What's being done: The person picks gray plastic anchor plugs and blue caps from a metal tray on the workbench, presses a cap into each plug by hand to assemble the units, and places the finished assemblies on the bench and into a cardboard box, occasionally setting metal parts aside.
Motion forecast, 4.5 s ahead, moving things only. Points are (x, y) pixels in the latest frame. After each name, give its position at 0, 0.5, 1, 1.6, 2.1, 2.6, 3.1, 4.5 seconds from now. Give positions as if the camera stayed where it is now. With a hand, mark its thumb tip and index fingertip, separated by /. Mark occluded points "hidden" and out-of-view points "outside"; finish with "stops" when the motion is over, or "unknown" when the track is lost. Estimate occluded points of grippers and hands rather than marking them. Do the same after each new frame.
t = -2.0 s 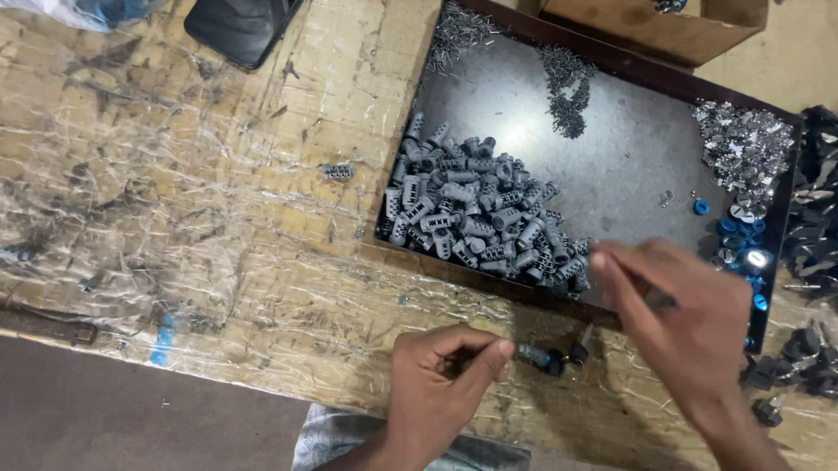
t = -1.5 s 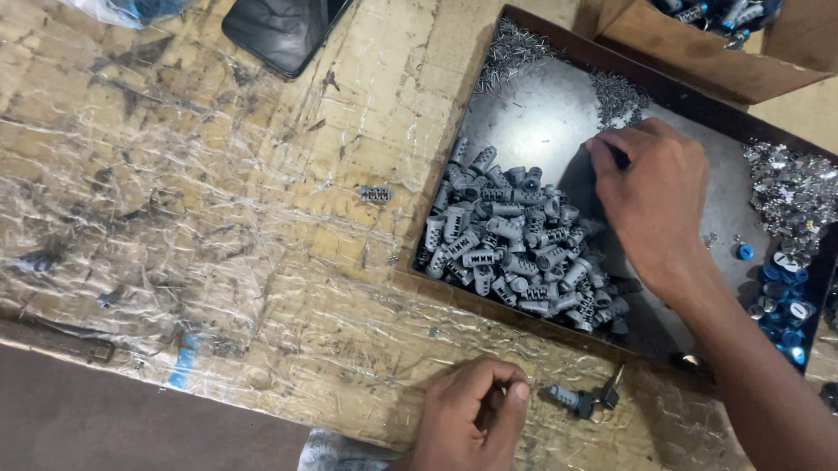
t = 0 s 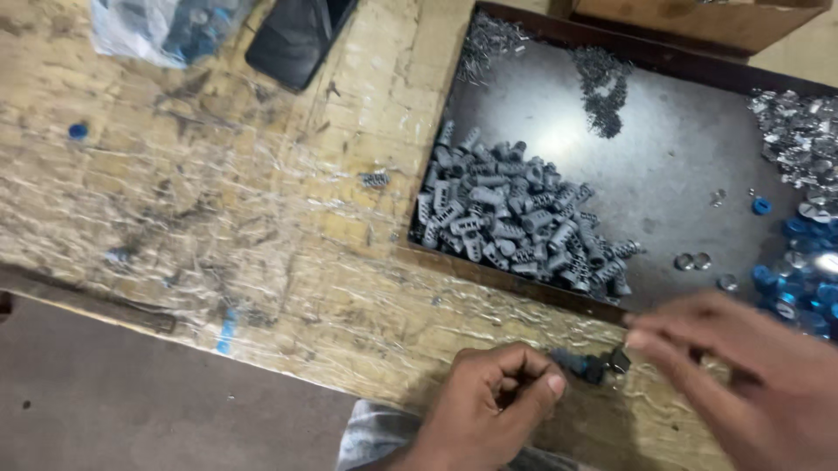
gray slotted plug: (626, 249) (626, 249) (626, 249) (626, 249) (626, 249) (626, 249) hidden (557, 425)
left hand: (556, 381)/(552, 392) (532, 352)/(526, 356) (512, 338)/(513, 345) (573, 423)/(584, 433) (561, 415)/(568, 413) (538, 371)/(542, 379) (541, 353)/(546, 374) (564, 428)/(554, 416)
right hand: (635, 330)/(629, 316) (548, 109)/(508, 96) (538, 142)/(541, 127) (576, 454)/(589, 464) (592, 451)/(589, 413) (658, 275)/(652, 246) (681, 301)/(663, 268) (526, 441)/(555, 412)

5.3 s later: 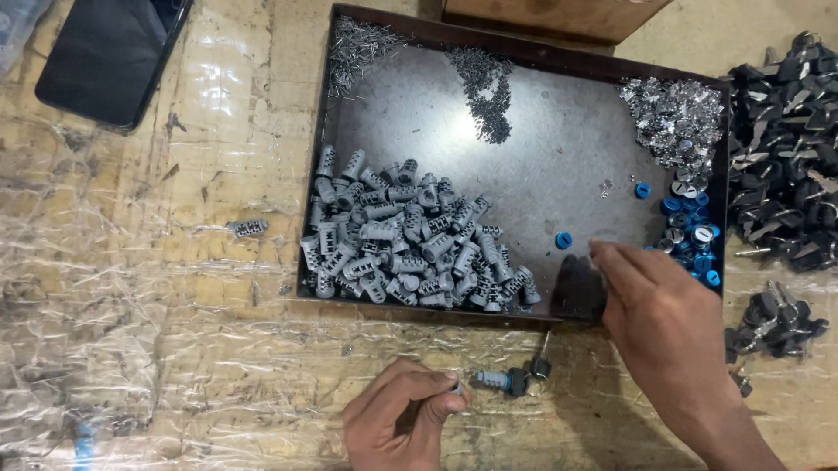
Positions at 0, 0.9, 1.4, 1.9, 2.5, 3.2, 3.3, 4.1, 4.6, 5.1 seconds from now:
black-headed keys with attached gray and blue lock plug: (517, 377) (517, 377) (517, 377) (517, 377) (517, 377) (522, 436) (517, 434) (577, 342) hidden hidden
gray slotted plug: (454, 390) outside outside hidden hidden hidden hidden (534, 311) hidden hidden
blue metal cap with silver underside: (563, 241) (591, 395) (582, 401) outside outside (468, 394) (464, 384) (548, 319) hidden hidden
left hand: (459, 386)/(448, 380) (482, 455)/(478, 446) outside/(503, 468) outside outside/(488, 467) (457, 400)/(472, 381) (458, 394)/(471, 372) (488, 349)/(494, 305) (420, 342)/(440, 353) (456, 381)/(471, 402)
right hand: (596, 275)/(590, 241) (589, 397)/(604, 416) (583, 422)/(586, 399) outside outside/(522, 455) (545, 385)/(533, 380) (532, 391)/(529, 385) (583, 316)/(573, 302) (700, 26)/outside (602, 194)/(604, 190)

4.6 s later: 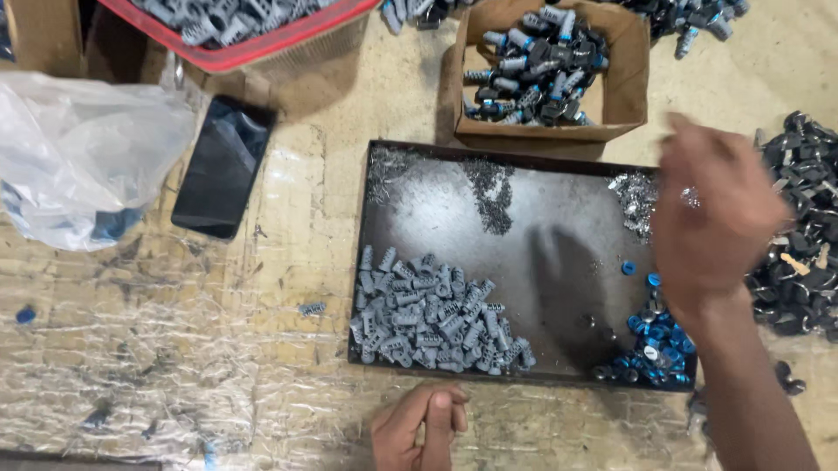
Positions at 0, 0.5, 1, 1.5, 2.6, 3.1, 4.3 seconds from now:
left hand: (442, 390)/(459, 397) (469, 426)/(482, 442) (497, 463)/outside (504, 434)/(509, 437) (479, 469)/(491, 461) (457, 438)/(459, 441) outside
right hand: (664, 158)/(661, 130) (604, 256)/(607, 252) (575, 242)/(578, 240) (635, 279)/(638, 270) (529, 417)/(532, 416) (536, 215)/(530, 206) outside

